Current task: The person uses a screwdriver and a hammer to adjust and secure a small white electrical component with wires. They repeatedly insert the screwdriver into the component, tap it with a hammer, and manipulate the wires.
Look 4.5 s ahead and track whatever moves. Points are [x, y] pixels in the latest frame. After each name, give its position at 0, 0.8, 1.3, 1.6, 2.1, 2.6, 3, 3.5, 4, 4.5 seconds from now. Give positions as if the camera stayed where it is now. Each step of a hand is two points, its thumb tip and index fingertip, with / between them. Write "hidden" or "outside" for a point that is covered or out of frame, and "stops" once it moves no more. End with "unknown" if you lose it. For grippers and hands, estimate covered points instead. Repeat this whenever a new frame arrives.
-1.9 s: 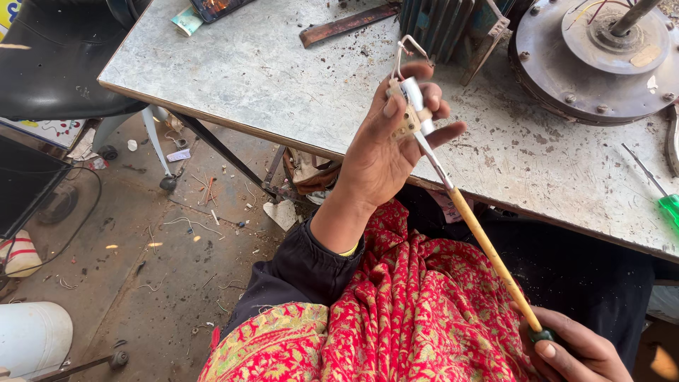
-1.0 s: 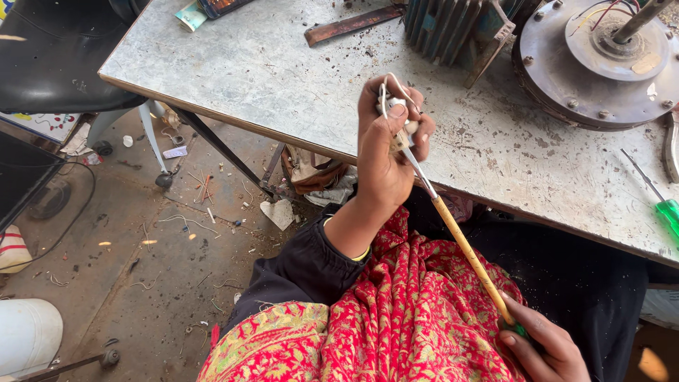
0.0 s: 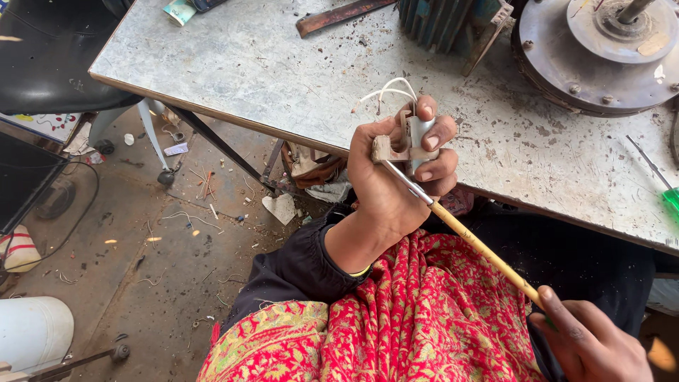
capacitor with white wires and terminal block: [410, 144] [393, 124] [371, 92] [341, 83] [399, 85] [404, 87] [392, 90] [371, 99] [403, 98] [429, 129]
long yellow-shafted screwdriver with green handle: [488, 255] [460, 259] [455, 221] [434, 219] [427, 217] [446, 219] [439, 206] [429, 199] [516, 160] [529, 112]
left hand: [388, 120]/[419, 126] [379, 105]/[403, 100] [383, 85]/[364, 35] [319, 59]/[333, 13] [397, 68]/[406, 52] [380, 51]/[429, 24] [351, 59]/[403, 50] [324, 70]/[370, 59] [386, 86]/[399, 67] [436, 108]/[434, 111]
right hand: [539, 327]/[544, 289] [498, 338]/[490, 309] [483, 279]/[482, 252] [465, 280]/[464, 242] [441, 277]/[422, 260] [456, 287]/[439, 263] [446, 264]/[433, 242] [436, 248]/[429, 232] [545, 199]/[548, 177] outside

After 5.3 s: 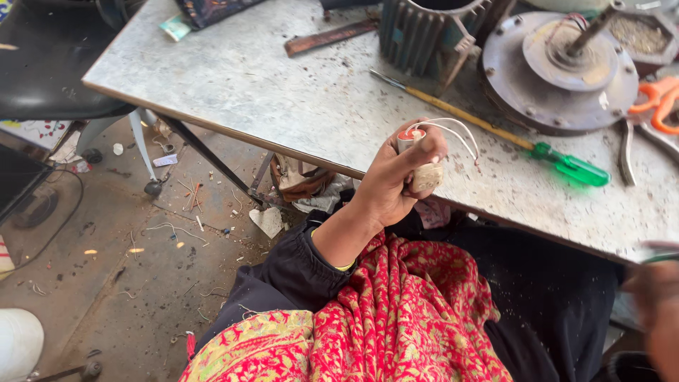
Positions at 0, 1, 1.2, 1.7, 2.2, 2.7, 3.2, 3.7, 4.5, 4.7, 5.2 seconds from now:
capacitor with white wires and terminal block: [419, 159] [436, 184] [432, 185] [434, 191] [439, 189] [429, 179] [471, 217] [469, 211] [331, 33] [331, 36] [356, 108]
small green-handled screwdriver: [666, 253] [509, 284] [516, 285] [527, 288] [524, 264] [557, 279] [549, 278] [546, 281] [666, 212] [665, 217] outside
flat rusty metal blade: [332, 36] [332, 36] [332, 36] [332, 36] [332, 36] [332, 36] [332, 36] [332, 36] [332, 36] [350, 39] [410, 62]
left hand: [432, 139]/[430, 142] [462, 175]/[451, 168] [461, 175]/[447, 164] [470, 191]/[449, 179] [477, 188]/[451, 181] [449, 157]/[445, 156] [507, 223]/[504, 214] [502, 217]/[498, 213] [326, 40]/[323, 26] [325, 42]/[318, 37] [384, 112]/[379, 95]
right hand: [619, 279]/[634, 260] [501, 296]/[470, 265] [507, 292]/[466, 268] [511, 293]/[464, 272] [485, 295]/[491, 244] [507, 302]/[514, 248] [516, 281]/[529, 252] [528, 279]/[542, 257] [654, 222]/[654, 225] [658, 229]/[656, 231] [593, 259]/[616, 230]

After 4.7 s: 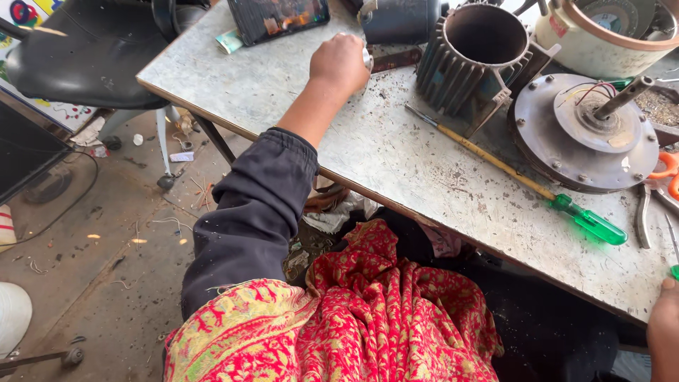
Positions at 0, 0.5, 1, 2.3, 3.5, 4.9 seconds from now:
capacitor with white wires and terminal block: [367, 57] [390, 129] [496, 255] [496, 222] [461, 180] [506, 243]
small green-handled screwdriver: [675, 270] outside outside stops
flat rusty metal blade: [386, 63] [453, 93] [651, 310] [525, 279] [497, 289] [571, 310]
left hand: [361, 62]/[354, 56] [417, 135]/[413, 119] [525, 268]/[526, 258] [521, 221]/[508, 194] [485, 182]/[469, 168] [533, 247]/[495, 216]
right hand: [667, 281]/[664, 283] [605, 303]/[630, 277] [644, 306]/[636, 281] [531, 313]/[534, 288] [500, 320]/[494, 298] [547, 336]/[520, 282]

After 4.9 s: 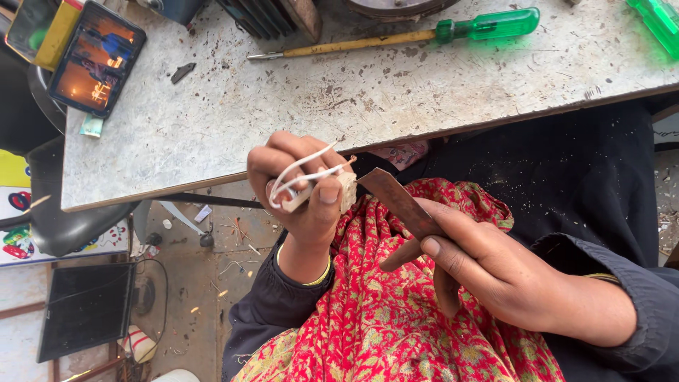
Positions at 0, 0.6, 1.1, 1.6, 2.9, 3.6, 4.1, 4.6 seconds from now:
capacitor with white wires and terminal block: [316, 193] [323, 221] [318, 224] [321, 225] [323, 212] [276, 156] [293, 143] [292, 171]
small green-handled screwdriver: [643, 6] [643, 6] [643, 6] [643, 6] [643, 6] [643, 6] [643, 6] [576, 139]
flat rusty metal blade: [414, 218] [421, 225] [422, 232] [424, 233] [409, 225] outside outside [602, 16]
left hand: [334, 183]/[298, 171] [323, 234]/[310, 212] [335, 226]/[295, 208] [339, 232]/[296, 216] [328, 191]/[308, 191] [260, 134]/[271, 145] [282, 133]/[290, 128] [303, 155]/[297, 151]
right hand: [434, 244]/[396, 199] [440, 261]/[400, 221] [444, 271]/[399, 215] [448, 275]/[406, 219] [452, 276]/[407, 198] [643, 56]/[655, 6] [657, 14]/outside [563, 198]/[561, 155]

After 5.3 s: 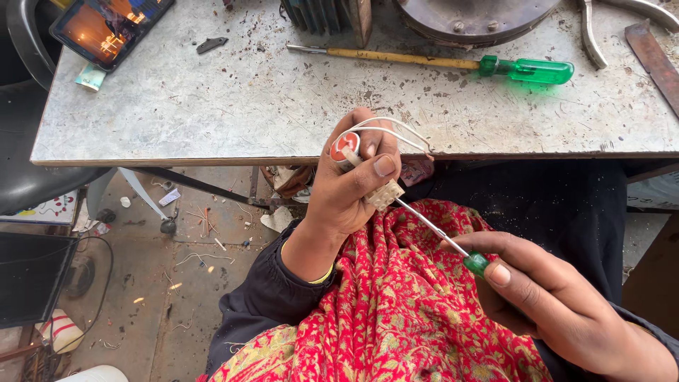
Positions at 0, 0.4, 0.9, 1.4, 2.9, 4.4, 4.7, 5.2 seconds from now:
capacitor with white wires and terminal block: [363, 171] [355, 174] [354, 181] [356, 185] [374, 171] [415, 162] [395, 178] [400, 180]
small green-handled screwdriver: [474, 262] [476, 265] [479, 261] [483, 254] [467, 225] [512, 246] [497, 260] [468, 263]
left hand: [390, 162]/[365, 150] [387, 167]/[357, 155] [392, 172]/[356, 160] [397, 177]/[363, 170] [404, 165]/[376, 154] [428, 198]/[418, 141] [415, 211]/[403, 164] [380, 188]/[404, 174]
right hand: [500, 272]/[465, 246] [498, 271]/[461, 249] [501, 265]/[460, 251] [500, 256]/[455, 245] [475, 280]/[458, 218] [506, 256]/[489, 218] [493, 273]/[481, 228] [463, 277]/[461, 228]

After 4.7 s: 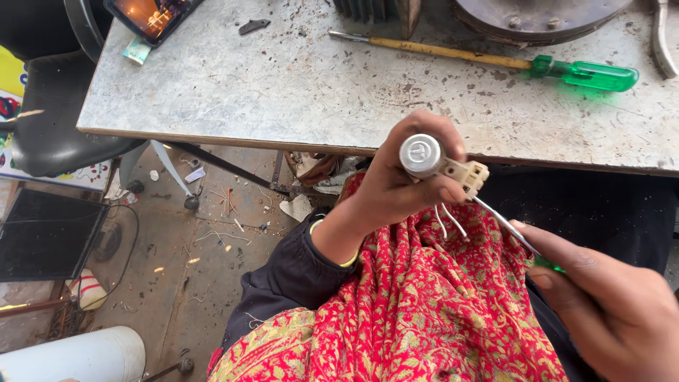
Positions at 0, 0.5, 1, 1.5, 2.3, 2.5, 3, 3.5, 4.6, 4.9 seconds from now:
capacitor with white wires and terminal block: [441, 166] [445, 169] [446, 175] [445, 181] [408, 217] [416, 220] [428, 228] [436, 237] [440, 165] [451, 172]
small green-handled screwdriver: [541, 260] [505, 258] [511, 246] [504, 252] [495, 263] [517, 275] [523, 266] [522, 284] [525, 266] [506, 235]
left hand: [460, 201]/[451, 152] [425, 174]/[449, 164] [428, 177]/[454, 166] [437, 196]/[454, 171] [426, 259]/[423, 211] [428, 254]/[432, 209] [437, 261]/[439, 220] [438, 274]/[459, 249] [425, 156]/[450, 170] [443, 168]/[457, 173]
right hand: [531, 275]/[523, 227] [499, 275]/[504, 225] [522, 288]/[521, 234] [529, 313]/[515, 251] [529, 309]/[501, 249] [538, 304]/[507, 248] [568, 303]/[524, 251] [566, 314]/[517, 271] [522, 291]/[507, 228] [519, 280]/[512, 219]

